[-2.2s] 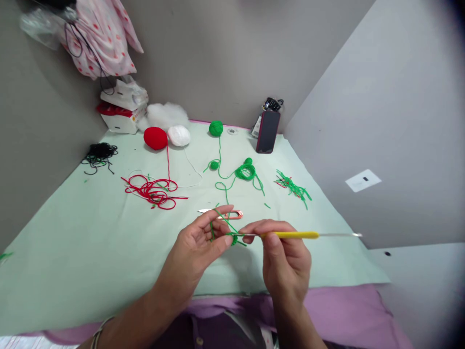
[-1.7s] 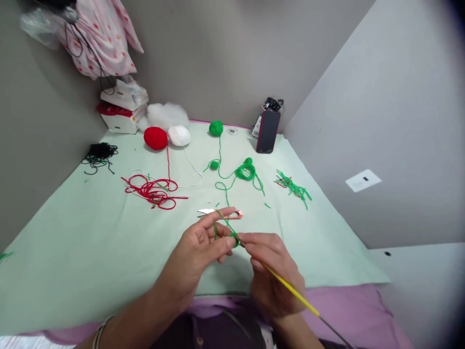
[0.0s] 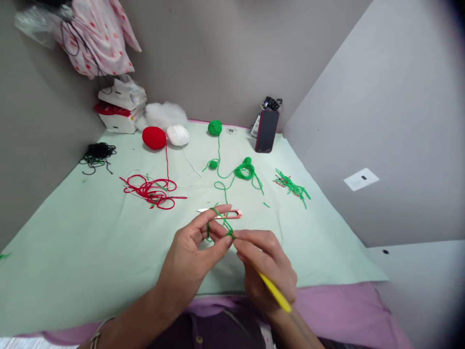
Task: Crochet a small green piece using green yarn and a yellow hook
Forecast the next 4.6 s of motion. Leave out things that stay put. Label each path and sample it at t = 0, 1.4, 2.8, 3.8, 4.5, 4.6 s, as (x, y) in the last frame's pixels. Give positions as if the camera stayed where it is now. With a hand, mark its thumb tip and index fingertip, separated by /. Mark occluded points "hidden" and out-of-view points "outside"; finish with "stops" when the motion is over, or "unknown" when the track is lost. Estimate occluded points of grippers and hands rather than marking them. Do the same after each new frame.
yellow-handled crochet hook: (275, 291) (284, 244) (278, 228) (302, 253) (296, 265) (301, 247)
left hand: (236, 233)/(232, 209) (239, 234)/(237, 214) (236, 235)/(239, 214) (233, 234)/(236, 219) (234, 228)/(237, 212) (234, 229)/(235, 208)
right hand: (244, 251)/(233, 244) (251, 236)/(242, 235) (267, 226)/(259, 231) (266, 246)/(252, 244) (256, 246)/(245, 240) (267, 238)/(256, 237)

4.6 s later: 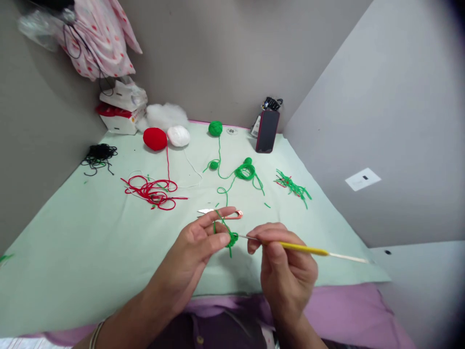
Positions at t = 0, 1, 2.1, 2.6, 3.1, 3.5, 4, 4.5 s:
yellow-handled crochet hook: (302, 248) (273, 278) (295, 231) (296, 234) (292, 240) (291, 248) (285, 242) (294, 244)
small green crochet piece: (232, 238) (232, 241) (228, 233) (227, 233) (226, 235) (227, 236) (227, 238) (222, 234)
left hand: (235, 231)/(236, 210) (238, 229)/(239, 214) (235, 223)/(234, 217) (233, 224)/(231, 221) (233, 223)/(230, 224) (235, 226)/(231, 225) (232, 228)/(232, 218) (227, 225)/(227, 221)
right hand: (268, 239)/(257, 238) (244, 248)/(235, 239) (264, 222)/(257, 220) (263, 226)/(254, 226) (260, 231)/(249, 231) (254, 234)/(244, 232) (254, 229)/(243, 226) (259, 233)/(248, 231)

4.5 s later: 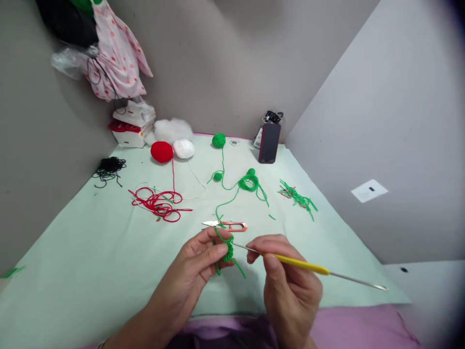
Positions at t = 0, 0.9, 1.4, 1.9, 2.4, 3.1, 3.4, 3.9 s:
yellow-handled crochet hook: (301, 264) (274, 270) (268, 250) (271, 239) (294, 267) (289, 308) (266, 332) (285, 250)
small green crochet piece: (228, 251) (232, 262) (221, 256) (226, 258) (227, 257) (223, 257) stops
left hand: (233, 241)/(232, 238) (240, 258)/(230, 217) (226, 251)/(220, 220) (226, 246)/(227, 229) (227, 246)/(228, 232) (226, 250)/(220, 229) (231, 252)/(222, 225) (226, 246)/(227, 226)
right hand: (265, 251)/(254, 249) (237, 260)/(230, 254) (242, 249)/(234, 249) (253, 241)/(243, 247) (261, 260)/(247, 260) (250, 276)/(235, 273) (235, 273)/(222, 268) (263, 251)/(253, 254)

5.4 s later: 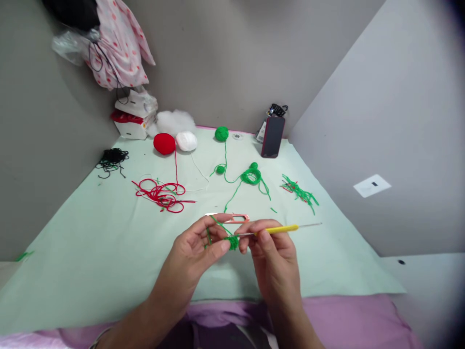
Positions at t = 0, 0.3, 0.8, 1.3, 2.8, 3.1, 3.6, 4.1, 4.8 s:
yellow-handled crochet hook: (281, 229) (289, 233) (305, 256) (304, 286) (300, 245) (284, 240) (295, 234) (309, 256) (306, 266)
small green crochet piece: (233, 242) (232, 247) (234, 247) (232, 245) (226, 237) (234, 241) (235, 241) (238, 244) (235, 241)
right hand: (261, 229)/(252, 233) (265, 235)/(253, 238) (271, 249)/(259, 249) (261, 261)/(246, 256) (265, 238)/(256, 237) (255, 235)/(248, 235) (270, 234)/(257, 237) (272, 247)/(261, 246) (263, 253)/(251, 250)

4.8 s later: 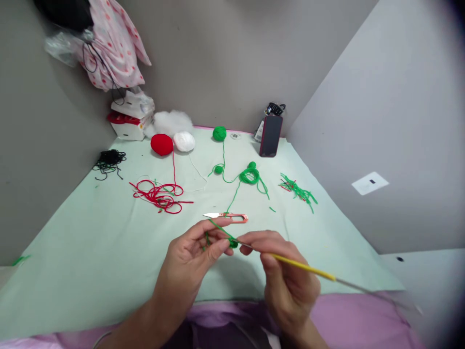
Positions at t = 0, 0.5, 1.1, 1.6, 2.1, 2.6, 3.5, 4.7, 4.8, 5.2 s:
yellow-handled crochet hook: (304, 267) (259, 316) (283, 247) (283, 244) (287, 230) (295, 283) (271, 286) (298, 275) (297, 271) (290, 269)
left hand: (234, 235)/(233, 222) (236, 244)/(236, 218) (241, 239)/(238, 218) (236, 233)/(235, 217) (233, 238)/(235, 220) (230, 241)/(231, 222) (235, 233)/(238, 216) (230, 240)/(233, 236) (229, 242)/(236, 243) (230, 241)/(233, 236)
right hand: (261, 253)/(249, 251) (237, 265)/(225, 254) (252, 240)/(242, 239) (255, 237)/(245, 238) (266, 231)/(255, 236) (256, 259)/(241, 255) (244, 252)/(232, 244) (256, 258)/(245, 251) (254, 257)/(241, 251) (250, 254)/(237, 250)

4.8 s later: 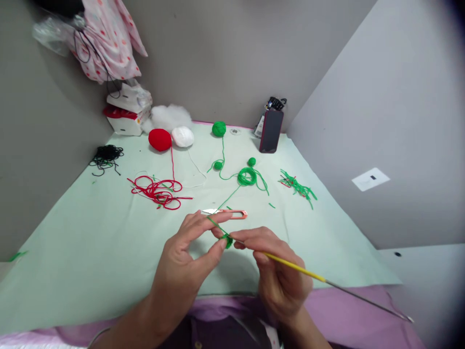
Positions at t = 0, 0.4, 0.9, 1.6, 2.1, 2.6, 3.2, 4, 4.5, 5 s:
yellow-handled crochet hook: (295, 267) (288, 264) (292, 253) (288, 250) (281, 231) (297, 262) (295, 273) (286, 247) (292, 244) (271, 230)
left hand: (227, 237)/(234, 238) (228, 236)/(231, 232) (227, 230)/(230, 213) (232, 228)/(237, 217) (235, 238)/(232, 215) (231, 239)/(230, 216) (226, 235)/(227, 235) (237, 243)/(237, 218) (230, 231)/(235, 218) (240, 241)/(235, 219)
right hand: (252, 252)/(239, 246) (248, 249)/(235, 245) (260, 242)/(249, 239) (253, 239)/(245, 233) (256, 230)/(246, 231) (258, 252)/(248, 247) (254, 254)/(240, 248) (256, 240)/(245, 241) (256, 236)/(247, 233) (247, 228)/(239, 228)

